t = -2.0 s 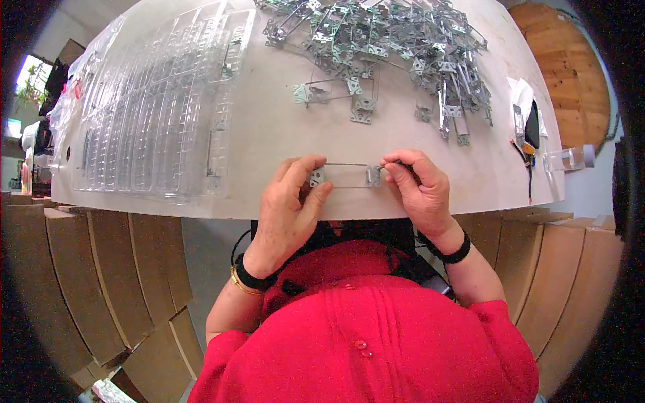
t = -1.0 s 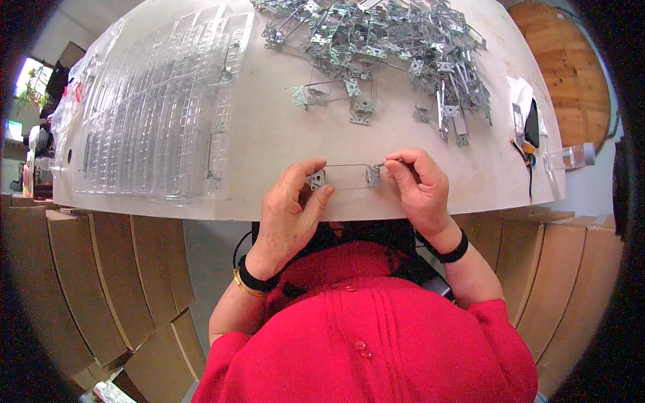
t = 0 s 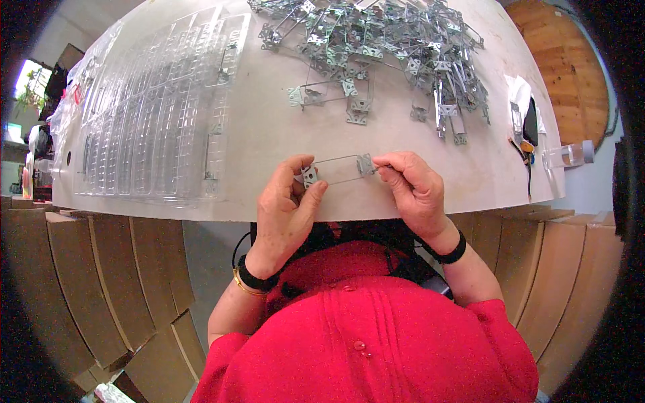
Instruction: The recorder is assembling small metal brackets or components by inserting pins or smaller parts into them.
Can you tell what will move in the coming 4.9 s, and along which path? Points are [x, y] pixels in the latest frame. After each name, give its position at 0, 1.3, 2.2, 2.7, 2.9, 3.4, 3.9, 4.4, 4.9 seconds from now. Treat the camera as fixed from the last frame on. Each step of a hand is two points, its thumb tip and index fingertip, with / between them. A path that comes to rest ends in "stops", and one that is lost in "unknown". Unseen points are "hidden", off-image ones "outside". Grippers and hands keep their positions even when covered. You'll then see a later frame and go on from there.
metal bracket with perforated end plates: [338, 170] [340, 171] [337, 182] [342, 180] [342, 177] [349, 178] [366, 191] stops
left hand: [319, 185]/[309, 160] [319, 184]/[310, 157] [322, 166]/[316, 144] [334, 170]/[327, 155] [355, 185]/[333, 155] [341, 200]/[334, 157] [353, 216]/[364, 176] stops
right hand: [383, 170]/[380, 160] [383, 170]/[388, 166] [375, 183]/[378, 177] [374, 180]/[371, 170] [375, 179]/[371, 168] [390, 168]/[388, 159] [390, 168]/[388, 158] [387, 169]/[385, 160] [386, 171]/[384, 163]

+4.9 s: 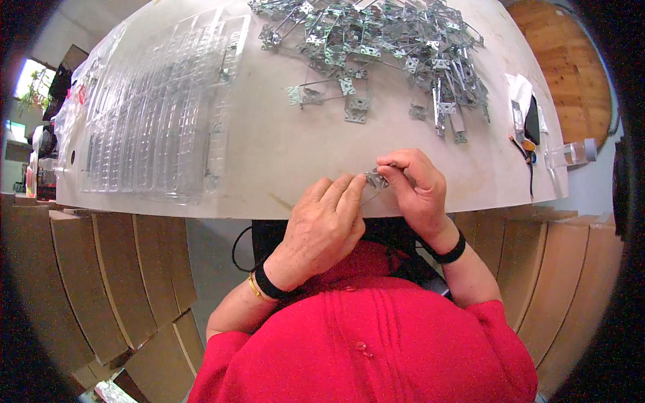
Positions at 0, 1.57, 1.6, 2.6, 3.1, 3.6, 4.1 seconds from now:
metal bracket with perforated end plates: [368, 188] [354, 182] [354, 181] [357, 180] [359, 169] [366, 164] [375, 159]
thin dark metal pin tool: [391, 166] [385, 169] [385, 169] [391, 173] [395, 166] [399, 162] [403, 158]
left hand: [353, 212]/[363, 174] [344, 206]/[349, 166] [344, 206]/[349, 165] [343, 203]/[352, 165] [342, 191]/[348, 152] [371, 180]/[370, 167] [355, 171]/[373, 158]
right hand: [385, 169]/[383, 161] [381, 171]/[378, 162] [381, 171]/[377, 162] [380, 176]/[386, 169] [389, 167]/[391, 160] [394, 162]/[396, 156] [403, 159]/[402, 152]

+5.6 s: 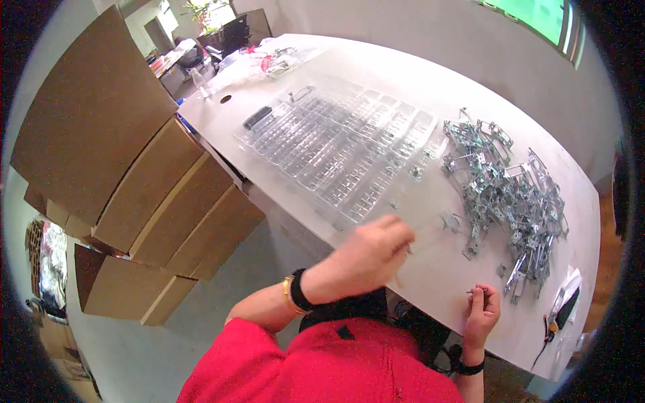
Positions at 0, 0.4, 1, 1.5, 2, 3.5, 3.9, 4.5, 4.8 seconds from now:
metal bracket with perforated end plates: [408, 249] [240, 110] [260, 120] [272, 121] [276, 125] [269, 126] stops
thin dark metal pin tool: [473, 293] [476, 290] [478, 290] [478, 293] [479, 293] [490, 311] [488, 314] [485, 316] [483, 317]
left hand: [404, 254]/[411, 244] [235, 129]/[233, 124] [250, 131]/[249, 127] [261, 133]/[263, 129] [264, 137]/[267, 131] [443, 280]/[439, 275] [439, 281]/[440, 274] [438, 228]/[447, 213] [436, 235]/[441, 223]
right hand: [479, 288]/[478, 286] [480, 285]/[480, 285] [484, 283]/[483, 285] [484, 285]/[483, 287] [484, 284]/[483, 285] [495, 306]/[494, 308] [490, 310]/[490, 309] [485, 315]/[486, 315] [488, 317]/[488, 316]

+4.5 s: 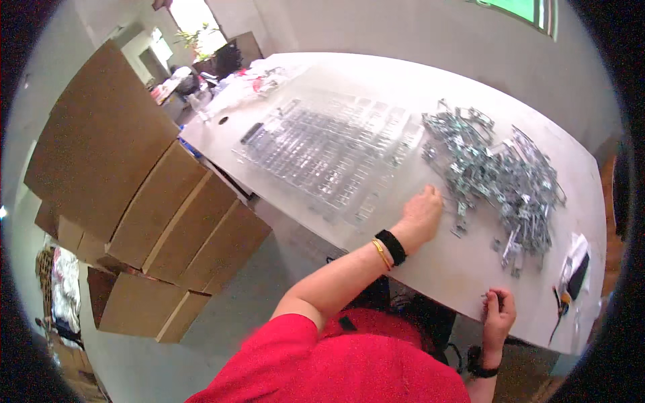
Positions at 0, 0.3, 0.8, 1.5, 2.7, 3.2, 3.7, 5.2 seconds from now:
metal bracket with perforated end plates: [451, 205] [442, 205] [442, 205] [429, 238] [438, 263] [438, 262] [437, 262] [436, 256]
thin dark metal pin tool: [487, 294] [486, 296] [485, 296] [484, 296] [468, 279] [465, 272] stops
left hand: [424, 215]/[430, 200] [424, 222]/[428, 211] [431, 218]/[436, 205] [410, 258]/[415, 229] [413, 277]/[426, 259] [413, 278]/[425, 258] [413, 278]/[425, 260] [410, 272]/[421, 252]
right hand: [487, 293]/[488, 293] [491, 295]/[491, 294] [494, 297]/[493, 299] [486, 295]/[486, 292] [464, 283]/[467, 273] [460, 274]/[463, 266] stops

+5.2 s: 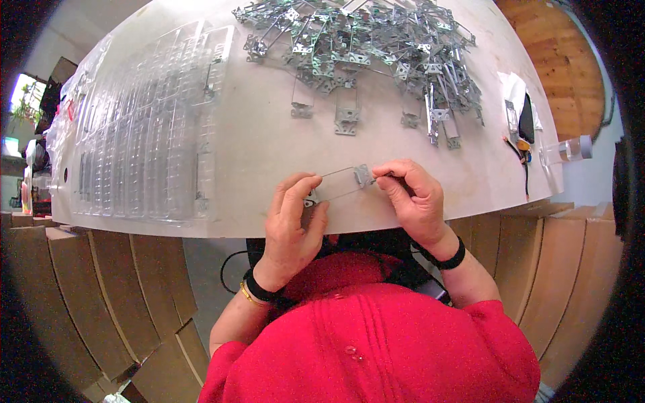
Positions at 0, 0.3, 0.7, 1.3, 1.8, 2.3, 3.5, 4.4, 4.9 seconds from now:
metal bracket with perforated end plates: [338, 185] [337, 186] [336, 185] [341, 185] [338, 182] [335, 183] [335, 178] [352, 194] [350, 195]
thin dark metal pin tool: [384, 176] [385, 180] [384, 179] [388, 174] [383, 181] [375, 200] [374, 183] [393, 170] [388, 165]
left hand: [319, 206]/[316, 178] [320, 205]/[317, 179] [319, 205]/[317, 178] [317, 202]/[318, 176] [313, 201]/[297, 180] [317, 176]/[303, 151] [321, 187]/[328, 166] [346, 208]/[348, 178] [349, 209]/[350, 176]
right hand: [381, 180]/[379, 172] [378, 183]/[378, 176] [377, 185]/[378, 177] [383, 178]/[386, 174] [373, 186]/[378, 180] [363, 211]/[366, 204] [374, 190]/[368, 179] [387, 174]/[389, 167] [377, 166]/[380, 159]

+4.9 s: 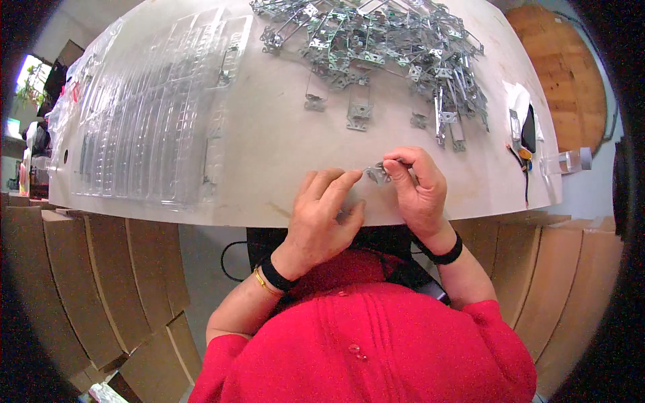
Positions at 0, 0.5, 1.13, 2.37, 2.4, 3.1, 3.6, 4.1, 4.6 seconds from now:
metal bracket with perforated end plates: [358, 189] [362, 188] [362, 190] [355, 187] [355, 187] [355, 186] [355, 187] [360, 183] [370, 172]
left hand: [355, 204]/[360, 171] [358, 205]/[361, 172] [358, 205]/[361, 172] [353, 199]/[353, 167] [353, 199]/[353, 167] [352, 199]/[352, 167] [352, 199]/[352, 167] [353, 197]/[352, 167] [361, 192]/[360, 155]

